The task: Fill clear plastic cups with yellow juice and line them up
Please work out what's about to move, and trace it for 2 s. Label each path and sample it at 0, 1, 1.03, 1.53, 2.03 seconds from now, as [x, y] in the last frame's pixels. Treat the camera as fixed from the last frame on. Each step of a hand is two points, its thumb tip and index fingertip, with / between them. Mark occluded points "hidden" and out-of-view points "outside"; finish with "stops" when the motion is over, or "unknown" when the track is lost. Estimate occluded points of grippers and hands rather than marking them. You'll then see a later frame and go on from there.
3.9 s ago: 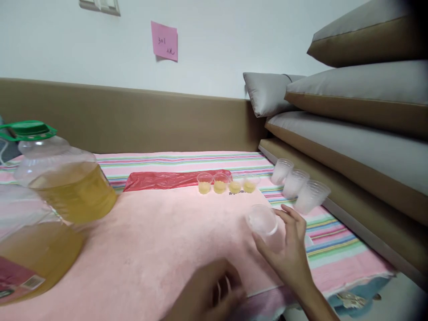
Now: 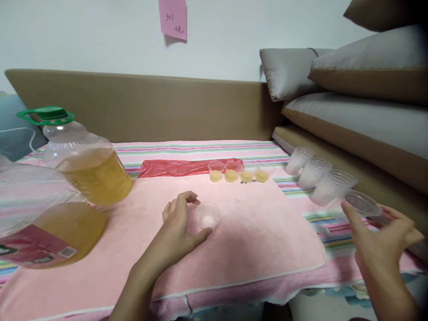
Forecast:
short stack of clear plastic cups: [364, 208] [340, 211] [337, 210] [320, 205] [308, 202]
left hand: [208, 227]/[198, 202] [184, 194]/[169, 187] [184, 194]/[169, 187] [175, 190]/[167, 189] [176, 191]/[172, 195]
right hand: [333, 203]/[379, 206] [322, 204]/[346, 200] [322, 204]/[346, 200] [308, 197]/[327, 194] [311, 201]/[339, 199]

